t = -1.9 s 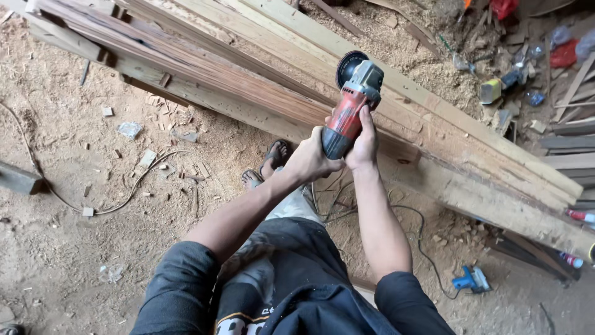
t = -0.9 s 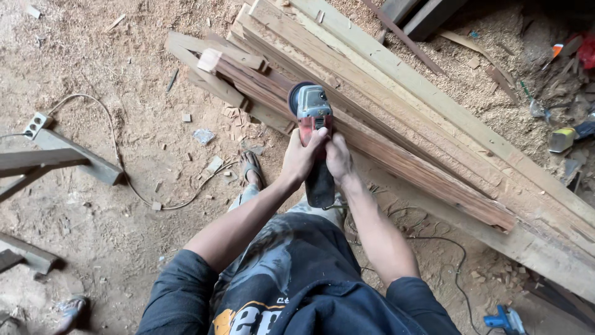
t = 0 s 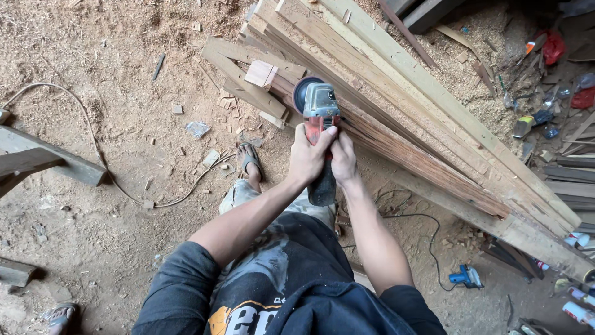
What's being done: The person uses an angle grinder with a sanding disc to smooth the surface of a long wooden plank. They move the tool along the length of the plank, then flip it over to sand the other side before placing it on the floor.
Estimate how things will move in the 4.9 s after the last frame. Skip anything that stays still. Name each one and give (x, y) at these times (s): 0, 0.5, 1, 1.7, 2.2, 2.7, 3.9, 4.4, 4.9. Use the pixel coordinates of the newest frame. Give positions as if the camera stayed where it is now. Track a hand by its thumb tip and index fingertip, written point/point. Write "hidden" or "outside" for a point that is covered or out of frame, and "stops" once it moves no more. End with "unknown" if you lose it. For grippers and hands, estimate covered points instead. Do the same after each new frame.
red and grey angle grinder: (320, 130) (327, 137) (377, 167) (339, 150) (319, 132) (361, 158) (423, 195) (364, 160) (403, 187)
left hand: (335, 134)/(316, 137) (341, 141)/(323, 146) (392, 174)/(369, 173) (352, 155)/(333, 157) (332, 135)/(315, 143) (377, 163)/(355, 165) (444, 205)/(416, 201) (380, 166)/(359, 167) (417, 194)/(393, 192)
right hand: (331, 138)/(323, 130) (340, 148)/(330, 140) (386, 175)/(376, 171) (349, 159)/(341, 155) (331, 141)/(321, 134) (371, 167)/(362, 158) (431, 201)/(421, 196) (369, 169)/(362, 161) (415, 196)/(404, 188)

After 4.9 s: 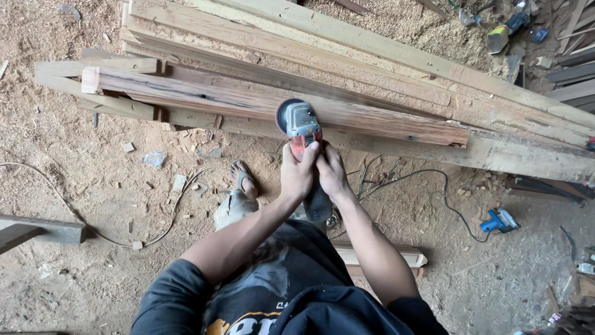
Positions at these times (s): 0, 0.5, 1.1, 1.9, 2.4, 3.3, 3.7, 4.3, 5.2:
red and grey angle grinder: (306, 147) (368, 155) (404, 163) (295, 142) (379, 158) (470, 171) (436, 166) (454, 165) (362, 152)
left hand: (317, 149)/(303, 156) (382, 155)/(362, 160) (425, 168)/(398, 171) (306, 144)/(296, 154) (396, 163)/(374, 166) (496, 176)/(463, 174) (450, 169)/(429, 171) (481, 170)/(449, 170) (379, 155)/(360, 160)
right hand: (319, 152)/(310, 147) (380, 163)/(371, 161) (414, 171)/(404, 166) (306, 153)/(300, 142) (391, 165)/(380, 163) (479, 177)/(465, 173) (447, 171)/(435, 166) (463, 171)/(451, 165) (377, 156)/(365, 153)

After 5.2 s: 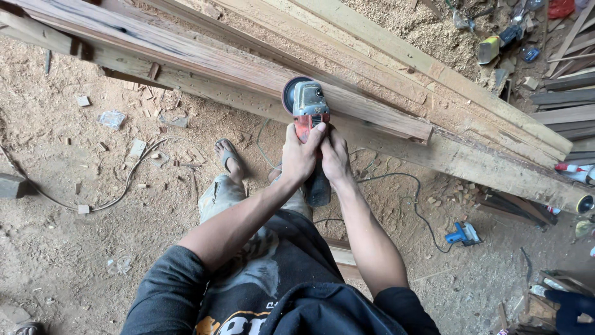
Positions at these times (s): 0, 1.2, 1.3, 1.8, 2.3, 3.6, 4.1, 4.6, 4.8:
red and grey angle grinder: (311, 128) (361, 139) (339, 132) (220, 91) (113, 52) (431, 169) (472, 174) (448, 158) (437, 159)
long reddish wooden plank with pointed ends: (218, 65) (218, 65) (218, 65) (218, 65) (218, 65) (244, 84) (299, 116) (288, 110) (270, 95)
left hand: (324, 131)/(308, 137) (378, 144)/(355, 147) (356, 136)/(337, 140) (223, 89)/(221, 103) (116, 52)/(126, 69) (275, 112)/(266, 81) (336, 143)/(343, 109) (306, 145)/(332, 106) (287, 130)/(309, 89)
right hand: (326, 135)/(315, 131) (373, 146)/(361, 143) (350, 140)/(339, 136) (239, 101)/(231, 100) (127, 61)/(126, 54) (422, 164)/(427, 164) (463, 168)/(463, 170) (440, 156)/(443, 154) (424, 163)/(430, 154)

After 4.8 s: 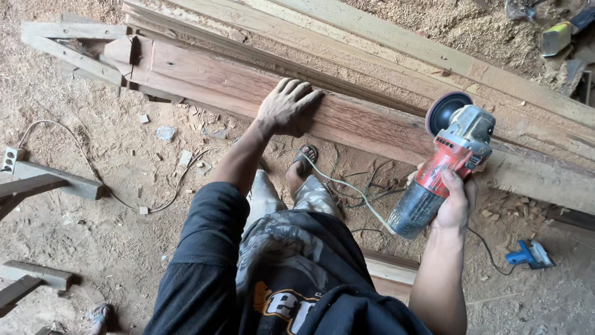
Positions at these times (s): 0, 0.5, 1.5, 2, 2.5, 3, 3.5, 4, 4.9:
red and grey angle grinder: (445, 166) (308, 132) (189, 91) (183, 89) (178, 92) (229, 109) (284, 126) (211, 96) (272, 115)
long reddish wooden plank with pointed ends: (288, 104) (269, 93) stops
left hand: (302, 137)/(321, 96) (266, 184)/(266, 179) (179, 87)/(191, 99) (172, 85)/(186, 95) (170, 89)/(182, 101) (227, 110)/(231, 119) (286, 128)/(282, 132) (210, 96)/(215, 107) (276, 117)/(273, 125)
right hand: (429, 170)/(439, 160) (293, 136)/(303, 130) (203, 99)/(208, 98) (200, 99)/(202, 99) (193, 102)/(196, 102) (238, 120)/(242, 119) (296, 137)/(295, 131) (222, 106)/(226, 105) (283, 128)/(281, 123)

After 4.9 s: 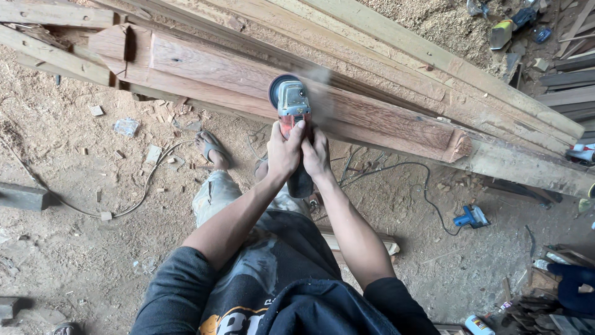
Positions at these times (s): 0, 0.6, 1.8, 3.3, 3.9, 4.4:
red and grey angle grinder: (294, 124) (353, 144) (273, 128) (370, 146) (270, 119) (329, 130)
left hand: (303, 128)/(293, 133) (369, 150)/(348, 150) (281, 133)/(271, 139) (388, 154)/(365, 151) (278, 123)/(269, 127) (342, 134)/(328, 138)
right hand: (306, 137)/(301, 130) (361, 151)/(353, 144) (283, 140)/(281, 130) (376, 153)/(371, 147) (283, 127)/(278, 122) (338, 137)/(332, 131)

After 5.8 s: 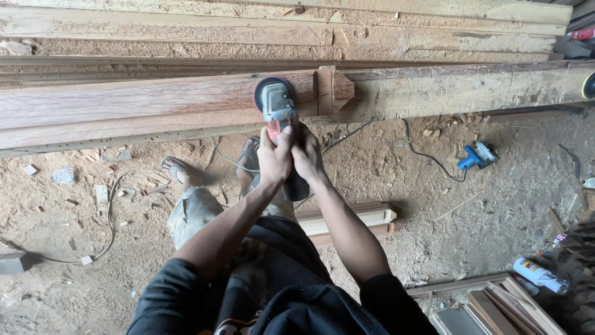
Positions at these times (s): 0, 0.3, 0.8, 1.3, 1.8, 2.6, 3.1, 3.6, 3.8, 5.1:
red and grey angle grinder: (282, 128) (316, 122) (292, 123) (312, 133) (315, 133) (216, 141) (164, 143) (267, 141) (296, 136) (163, 132)
left hand: (290, 133)/(281, 138) (327, 126)/(312, 130) (301, 129)/(291, 135) (322, 141)/(307, 144) (326, 140)/(311, 141) (222, 146)/(220, 150) (166, 147)/(172, 155) (273, 148)/(264, 149) (305, 144)/(292, 144) (168, 136)/(173, 144)
right hand: (293, 138)/(288, 129) (327, 129)/(321, 123) (303, 140)/(302, 125) (322, 143)/(316, 136) (324, 142)/(318, 135) (224, 150)/(224, 140) (174, 153)/(178, 139) (282, 148)/(278, 144) (307, 142)/(300, 138) (168, 137)/(175, 129)

